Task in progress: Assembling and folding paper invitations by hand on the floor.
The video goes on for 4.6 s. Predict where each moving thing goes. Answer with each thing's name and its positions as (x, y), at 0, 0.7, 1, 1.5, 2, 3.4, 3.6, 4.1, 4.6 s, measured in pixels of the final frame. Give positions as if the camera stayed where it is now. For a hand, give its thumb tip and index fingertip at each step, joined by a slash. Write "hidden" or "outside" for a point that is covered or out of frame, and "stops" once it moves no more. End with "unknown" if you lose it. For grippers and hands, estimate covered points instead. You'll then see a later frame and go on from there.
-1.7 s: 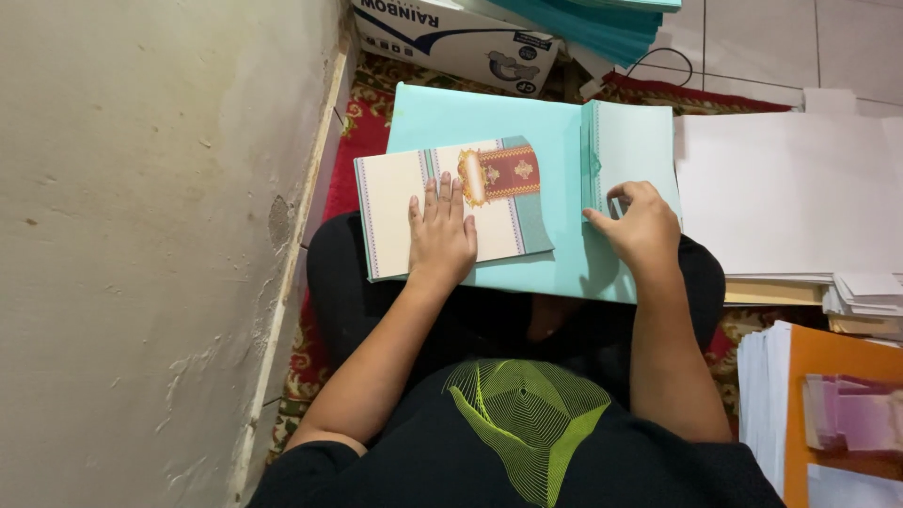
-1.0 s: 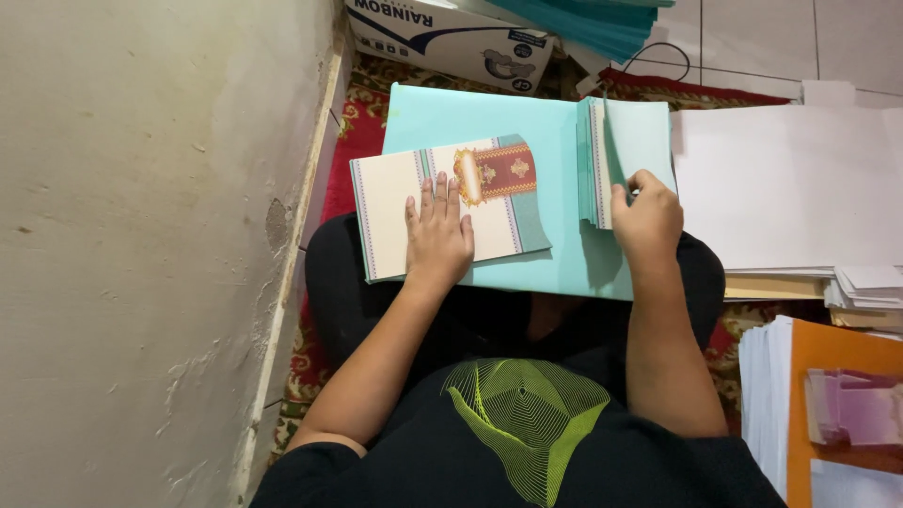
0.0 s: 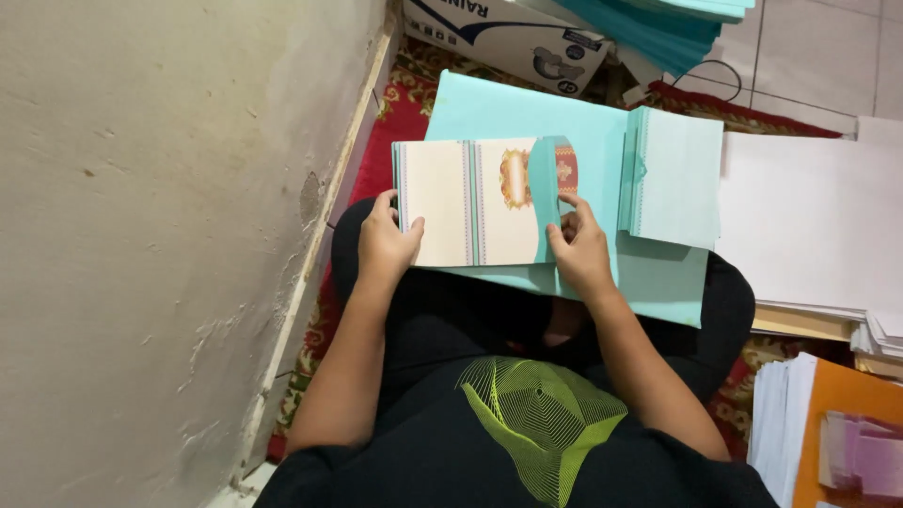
left hand: (419, 221)/(395, 193) (412, 220)/(389, 192) (412, 219)/(390, 194) (414, 219)/(391, 194) (418, 220)/(395, 197) (501, 199)/(489, 166) stops
right hand: (555, 229)/(562, 196) (528, 245)/(556, 191) (542, 241)/(557, 197) (559, 243)/(559, 217) (497, 220)/(523, 181) (522, 231)/(534, 187) (520, 186)/(533, 147) (524, 235)/(548, 196) (522, 226)/(543, 184)

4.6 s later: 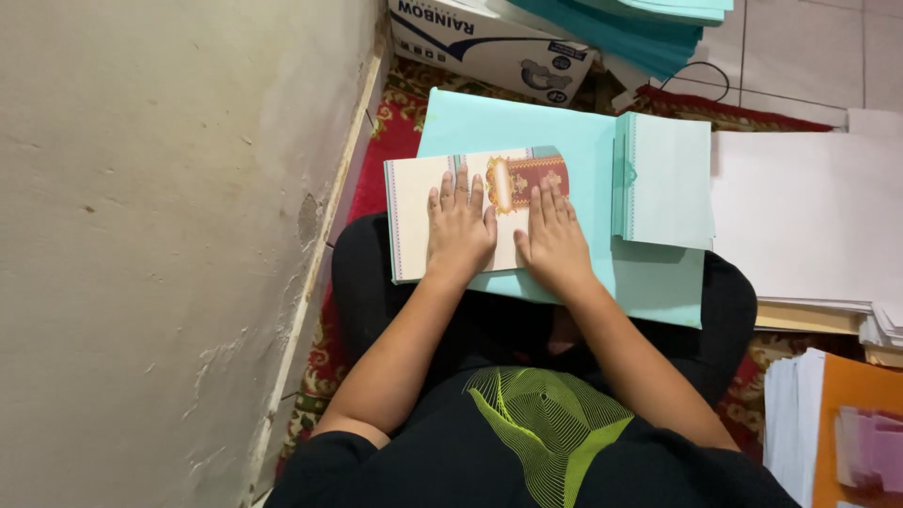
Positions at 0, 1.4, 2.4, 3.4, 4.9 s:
left hand: (494, 209)/(479, 179) (496, 179)/(476, 147) (498, 199)/(477, 167) (497, 208)/(469, 172) (490, 205)/(460, 164)
right hand: (516, 234)/(535, 192) (507, 208)/(533, 168) (508, 205)/(533, 165) (507, 208)/(534, 167) (507, 239)/(530, 196)

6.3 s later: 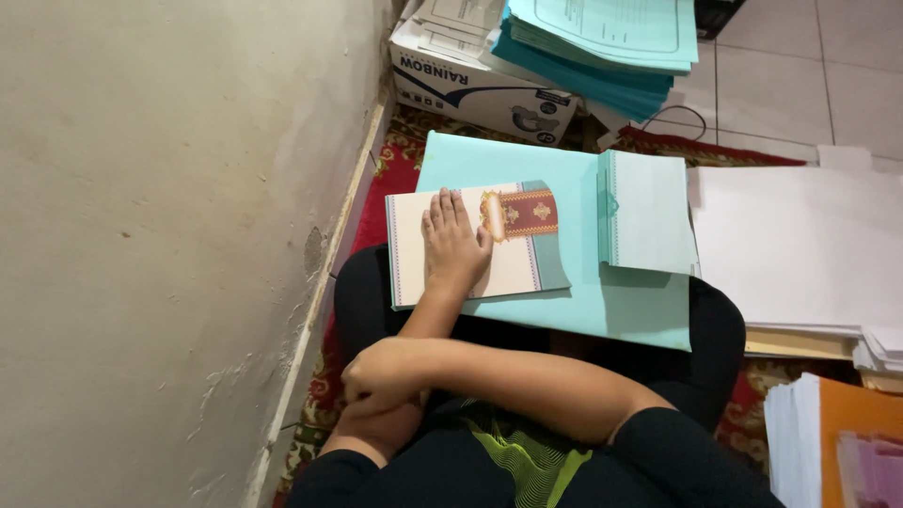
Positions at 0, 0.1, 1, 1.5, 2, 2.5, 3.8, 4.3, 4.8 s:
cream and teal invitation card: (652, 212) (652, 212) (662, 204) (535, 205) (467, 244) (462, 243) stops
left hand: (482, 233)/(455, 196) (479, 235)/(456, 197) (469, 230)/(471, 212) (464, 235)/(457, 223) (419, 261)/(403, 263) (413, 257)/(400, 255) (414, 257)/(399, 253) (414, 258)/(400, 254) (431, 254)/(427, 221)
right hand: (344, 411)/(364, 409) (390, 376)/(391, 374) (672, 235)/(674, 249) (629, 251)/(618, 235) (544, 268)/(544, 249) (539, 264)/(540, 249) (516, 294)/(533, 240) (505, 293)/(530, 237) (511, 288)/(527, 251)

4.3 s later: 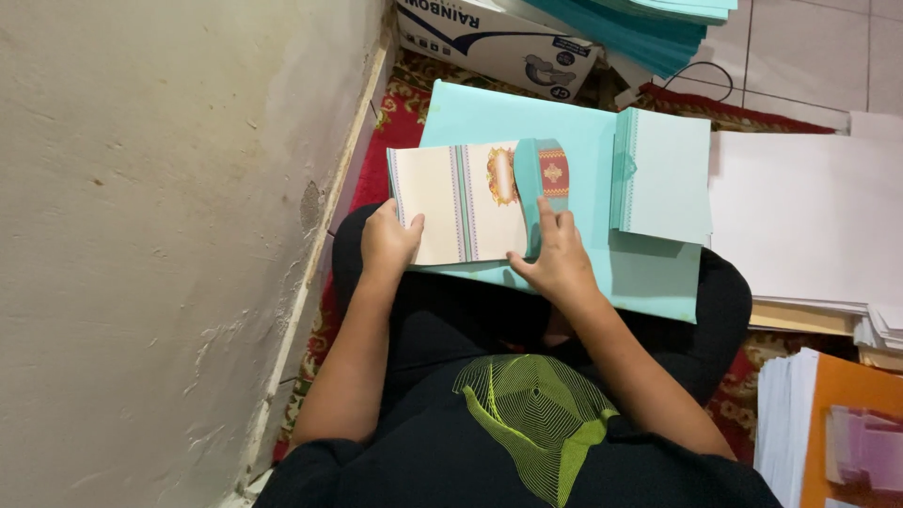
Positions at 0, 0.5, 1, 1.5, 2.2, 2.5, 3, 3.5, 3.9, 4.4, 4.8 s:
left hand: (418, 217)/(403, 212) (437, 214)/(433, 179) (486, 198)/(475, 164) (488, 199)/(476, 164) (501, 203)/(476, 164) stops
right hand: (512, 257)/(541, 199) (519, 252)/(537, 214) (525, 251)/(545, 212) (558, 246)/(559, 222) (510, 235)/(533, 194) (503, 196)/(528, 159) (503, 211)/(522, 171) (503, 210)/(528, 170) (505, 187)/(537, 152) (507, 225)/(536, 185) (502, 183)/(532, 149)

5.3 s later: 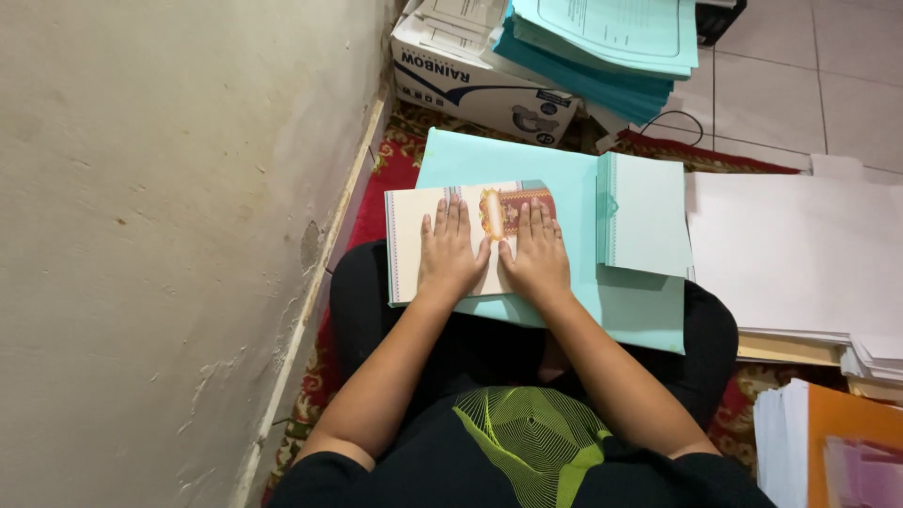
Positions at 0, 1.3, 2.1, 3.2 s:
left hand: (490, 240)/(464, 204) (499, 259)/(475, 222) (498, 272)/(487, 235) (485, 259)/(476, 223)
right hand: (501, 246)/(524, 208) (503, 246)/(526, 208) (502, 247)/(525, 208) (490, 231)/(514, 193)

